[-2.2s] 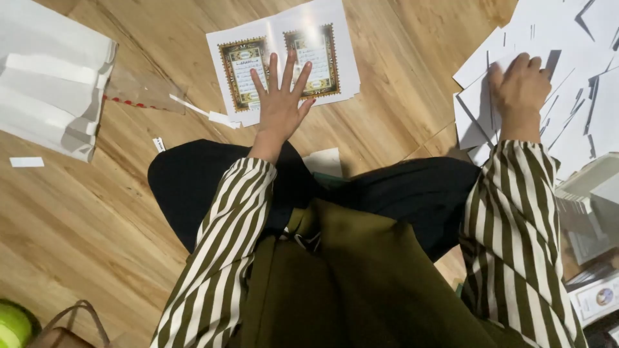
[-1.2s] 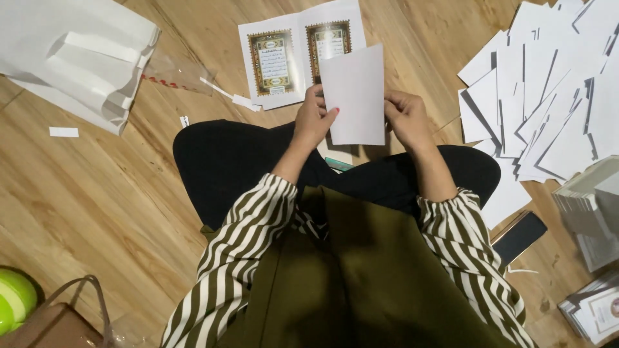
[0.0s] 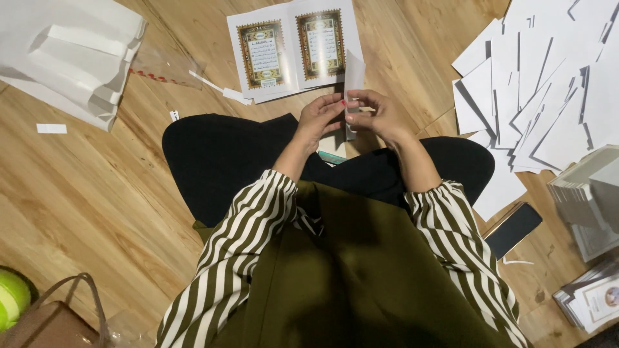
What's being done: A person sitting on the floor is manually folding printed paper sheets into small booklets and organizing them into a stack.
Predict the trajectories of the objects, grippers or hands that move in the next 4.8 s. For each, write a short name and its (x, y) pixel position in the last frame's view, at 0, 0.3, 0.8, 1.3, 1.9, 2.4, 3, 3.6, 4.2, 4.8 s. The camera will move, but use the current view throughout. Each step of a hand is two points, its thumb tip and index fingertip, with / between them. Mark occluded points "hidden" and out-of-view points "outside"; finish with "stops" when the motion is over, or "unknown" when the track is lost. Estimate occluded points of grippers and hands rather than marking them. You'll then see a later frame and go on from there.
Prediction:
folded printed sheet: (352, 92) (351, 94) (343, 107) (339, 82) (318, 55) (294, 43) stops
folded printed sheet: hidden hidden hidden hidden hidden hidden (548, 47) (328, 89) (323, 103) (323, 98)
left hand: (346, 101)/(342, 96) (347, 105)/(341, 97) (340, 108)/(333, 100) (269, 87)/(272, 82) (347, 23)/outside (324, 79)/(319, 42) (324, 77)/(320, 41) (313, 87)/(307, 82) (334, 108)/(318, 102) (289, 96)/(289, 88)
right hand: (345, 119)/(349, 93) (344, 115)/(351, 92) (347, 120)/(343, 99) (403, 106)/(397, 71) (383, 23)/(387, 17) (364, 43)/(367, 45) (539, 59)/(537, 59) (363, 128)/(351, 94) (321, 129)/(323, 105) (358, 105)/(356, 99)

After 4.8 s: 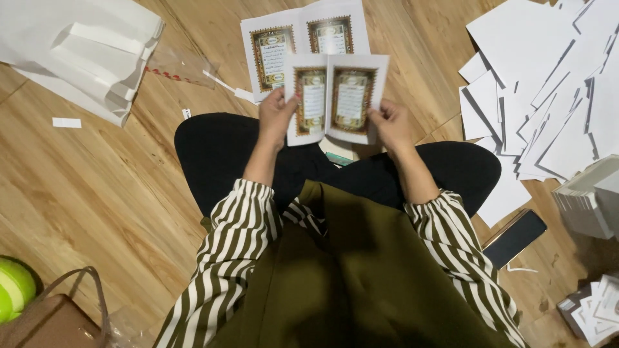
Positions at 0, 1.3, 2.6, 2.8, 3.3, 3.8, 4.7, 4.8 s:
folded printed sheet: (332, 100) (320, 37) (308, 35) (308, 35) (308, 35) (308, 35) (308, 35) hidden
folded printed sheet: (516, 41) (516, 41) (513, 17) (404, 7) (329, 109) (336, 93) (338, 67) (329, 53)
left hand: (299, 97)/(299, 88) (264, 46)/(260, 48) (336, 72)/(329, 36) (311, 26)/(323, 21) (338, 109)/(328, 101) (349, 106)/(334, 98) (279, 78)/(280, 77) (271, 67)/(270, 70)
right hand: (366, 108)/(364, 101) (383, 43)/(384, 49) (498, 43)/(505, 34) (427, 25)/(408, 15) (326, 127)/(332, 101) (335, 123)/(338, 104) (390, 78)/(390, 82) (386, 63)/(397, 76)

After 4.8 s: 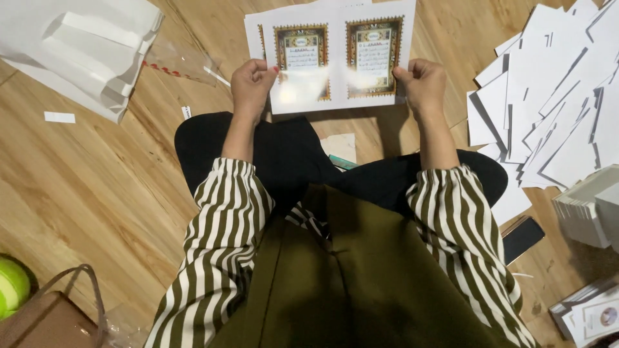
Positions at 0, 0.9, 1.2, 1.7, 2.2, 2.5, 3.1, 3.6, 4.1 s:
folded printed sheet: (338, 57) (316, 42) (316, 42) (316, 42) (316, 42) (316, 42) (316, 42) hidden hidden
folded printed sheet: hidden hidden (529, 87) (357, 69) (340, 104) (336, 110) (336, 91) (322, 38) (312, 48)
left hand: (276, 68)/(275, 72) (348, 75)/(346, 37) (347, 76)/(345, 39) (341, 47)/(346, 45) (351, 120)/(335, 106) (350, 120)/(331, 105) (281, 98)/(277, 95) (265, 41)/(250, 25) (347, 73)/(340, 36)
right hand: (395, 68)/(405, 82) (439, 21)/(447, 28) (520, 71)/(541, 73) (370, 113)/(355, 94) (333, 133)/(336, 113) (333, 133)/(334, 113) (392, 104)/(389, 106) (387, 41)/(388, 46) (481, 28)/(500, 31)

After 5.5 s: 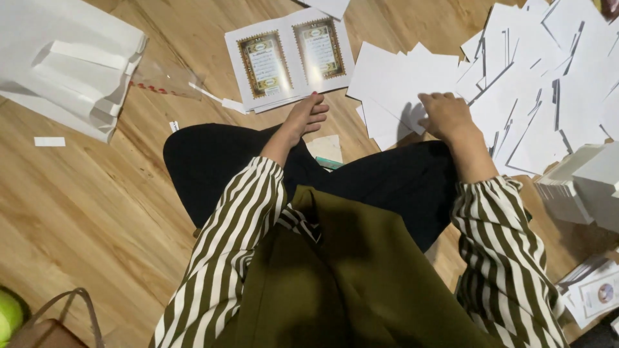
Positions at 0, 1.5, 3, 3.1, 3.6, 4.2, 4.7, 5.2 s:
folded printed sheet: hidden (413, 108) (291, 94) (289, 94) (293, 96) (297, 97) (303, 81) (295, 46)
bunch of folded white sheets: (401, 92) (402, 85) (394, 74) stops
left hand: (316, 91)/(322, 97) (323, 90)/(315, 60) (298, 101)/(291, 91) (297, 106)/(286, 98) (299, 105)/(287, 100) (298, 105)/(294, 102) (256, 97)/(255, 95) (244, 66)/(245, 70)
right hand: (422, 121)/(421, 98) (410, 128)/(412, 98) (292, 117)/(295, 98) (289, 125)/(293, 98) (301, 121)/(297, 103) (301, 121)/(303, 99) (355, 91)/(347, 80) (352, 49)/(345, 43)

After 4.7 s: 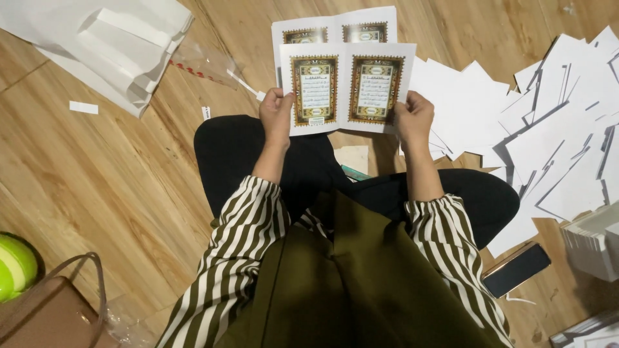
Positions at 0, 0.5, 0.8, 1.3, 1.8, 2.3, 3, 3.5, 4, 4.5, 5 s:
folded printed sheet: (344, 88) (341, 49) (340, 58) (350, 70) (363, 86) (355, 85) (341, 87) stops
stack of opened printed sheets: (335, 31) (335, 31) (340, 57) (352, 68) (364, 78) (355, 82) (344, 88) stops
folded printed sheet: hidden hidden hidden hidden hidden hidden (464, 109) (463, 106) (413, 79) (342, 88) (351, 84)
left hand: (294, 97)/(293, 95) (286, 62)/(286, 67) (302, 65)/(273, 58) (310, 74)/(303, 57) (301, 90)/(296, 75) (300, 92)/(285, 71) (341, 121)/(346, 80) (339, 135)/(352, 103) (330, 91)/(340, 85) (342, 108)/(334, 104) (315, 91)/(314, 89)
right hand: (396, 107)/(390, 94) (399, 61)/(394, 53) (370, 65)/(405, 54) (383, 91)/(399, 76) (396, 98)/(410, 73) (393, 108)/(397, 97) (448, 86)/(494, 96) (445, 105)/(467, 112) (422, 92)/(419, 83) (333, 122)/(341, 94) (399, 93)/(393, 88)

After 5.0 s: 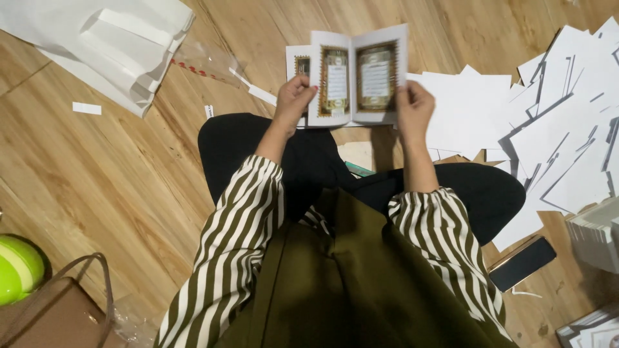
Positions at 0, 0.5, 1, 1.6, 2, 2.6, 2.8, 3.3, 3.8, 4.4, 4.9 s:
folded printed sheet: hidden hidden (452, 106) (472, 96) (357, 82) (360, 85) (358, 85) (358, 72) (345, 80) stops
left hand: (316, 86)/(316, 84) (293, 92)/(290, 90) (343, 118)/(355, 94) (343, 111)/(351, 92) (360, 86)/(351, 80) (353, 95)/(348, 87) (354, 97)/(347, 86) (296, 73)/(297, 72) (290, 93)/(279, 77) (346, 113)/(355, 88) (346, 113)/(354, 89)
right hand: (401, 86)/(395, 82) (403, 92)/(400, 88) (415, 84)/(443, 82) (459, 107)/(460, 102) (354, 92)/(358, 83) (361, 101)/(357, 88) (350, 110)/(356, 85) (418, 92)/(417, 77) (405, 93)/(403, 84) (430, 106)/(465, 92) (437, 129)/(468, 91)

